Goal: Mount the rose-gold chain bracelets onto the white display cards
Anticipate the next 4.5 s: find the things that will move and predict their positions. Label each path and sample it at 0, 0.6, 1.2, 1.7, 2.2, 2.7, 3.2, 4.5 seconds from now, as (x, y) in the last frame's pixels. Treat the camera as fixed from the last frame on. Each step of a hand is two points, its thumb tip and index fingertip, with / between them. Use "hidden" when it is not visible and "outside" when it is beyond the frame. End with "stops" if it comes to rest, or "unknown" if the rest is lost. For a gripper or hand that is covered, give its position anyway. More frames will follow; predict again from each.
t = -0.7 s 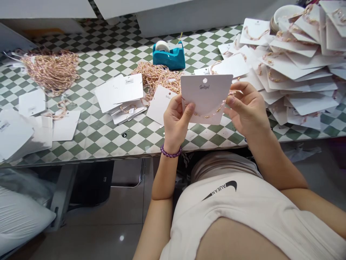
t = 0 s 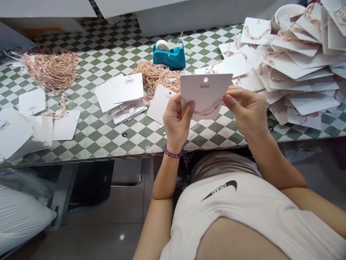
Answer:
white display card: (205, 97) (208, 100) (206, 97) (206, 99) (205, 94) (206, 95) (210, 95) (228, 109)
left hand: (191, 107)/(187, 93) (192, 106)/(192, 91) (192, 106)/(189, 91) (193, 106)/(190, 92) (203, 114)/(190, 89) (192, 108)/(188, 90) (197, 109)/(196, 92) (171, 98)/(181, 83)
right hand: (222, 97)/(221, 95) (230, 97)/(226, 96) (230, 95)/(229, 95) (220, 102)/(218, 98) (210, 110)/(220, 87) (208, 110)/(212, 93) (215, 102)/(225, 65) (212, 128)/(242, 76)

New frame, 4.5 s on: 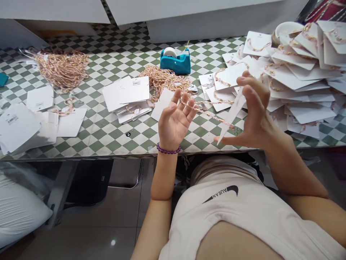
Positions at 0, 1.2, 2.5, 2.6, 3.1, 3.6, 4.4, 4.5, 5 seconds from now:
white display card: (232, 114) hidden hidden (229, 142) (213, 144) (212, 132) (213, 136) (212, 137) (207, 133)
rose-gold chain bracelet: (208, 113) (215, 116) (245, 123) (240, 117) (225, 130) (208, 132) (207, 136) (207, 137) (206, 132)
left hand: (178, 101)/(188, 89) (183, 119)/(187, 105) (260, 127)/(314, 137) (245, 114)/(295, 120) (237, 134)/(260, 142) (203, 119)/(217, 110) (210, 145)/(212, 130) (207, 143)/(208, 131) (203, 136)/(201, 130)

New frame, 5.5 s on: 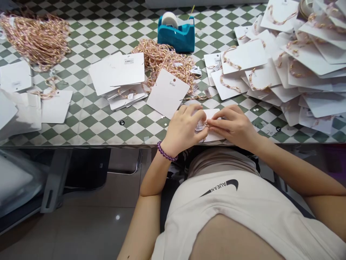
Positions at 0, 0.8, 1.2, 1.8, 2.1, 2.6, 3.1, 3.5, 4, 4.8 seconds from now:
left hand: (205, 126)/(203, 122) (183, 133)/(181, 127) (182, 128)/(182, 131) (201, 120)/(200, 126) (217, 114)/(214, 120) (208, 129)/(205, 119) (206, 125)/(202, 125) (204, 124)/(200, 126) (209, 127)/(206, 123) (207, 124)/(205, 123)

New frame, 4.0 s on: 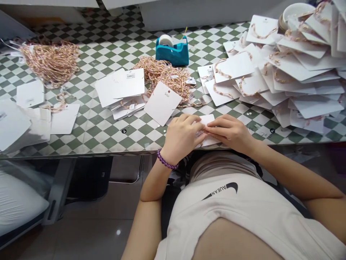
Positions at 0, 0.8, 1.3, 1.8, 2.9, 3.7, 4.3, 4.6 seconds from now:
rose-gold chain bracelet: (204, 133) (203, 130) (208, 129) (210, 128) stops
piece of clear tape: hidden hidden hidden hidden (185, 40) (189, 49) (200, 41) (216, 105)
right hand: (208, 134)/(205, 131) (205, 131)/(202, 129) (191, 56)/(188, 58) (179, 49)/(182, 45) (192, 33)/(192, 34) (188, 51)/(190, 50) (197, 39)/(202, 43) (213, 96)/(219, 89)

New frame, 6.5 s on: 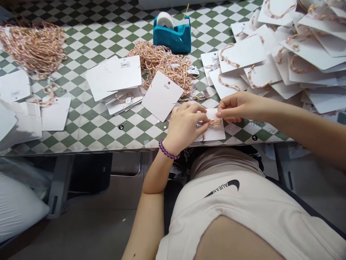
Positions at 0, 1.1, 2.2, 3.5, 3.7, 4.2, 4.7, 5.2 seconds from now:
piece of clear tape: (216, 118) (220, 110) (223, 115) (214, 123) (215, 123) (213, 124) hidden hidden
left hand: (208, 122)/(206, 125) (215, 121)/(210, 115) (219, 119)/(216, 124) (208, 123)/(206, 122) stops
right hand: (210, 118)/(222, 118) (222, 105)/(237, 111) (229, 113)/(213, 122) (215, 127)/(219, 96) (215, 127)/(217, 100) (214, 127)/(216, 127) (210, 127)/(209, 128) (208, 128)/(210, 123)

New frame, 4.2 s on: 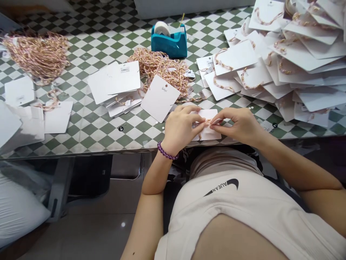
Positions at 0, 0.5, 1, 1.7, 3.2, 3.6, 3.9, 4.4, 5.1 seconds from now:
right hand: (210, 126)/(212, 126) (207, 126)/(206, 128) (204, 127)/(206, 122) (206, 126)/(206, 124) (206, 126)/(207, 125) (207, 125)/(208, 119) (208, 122)/(207, 114) (207, 121)/(207, 114) (206, 121)/(205, 110)

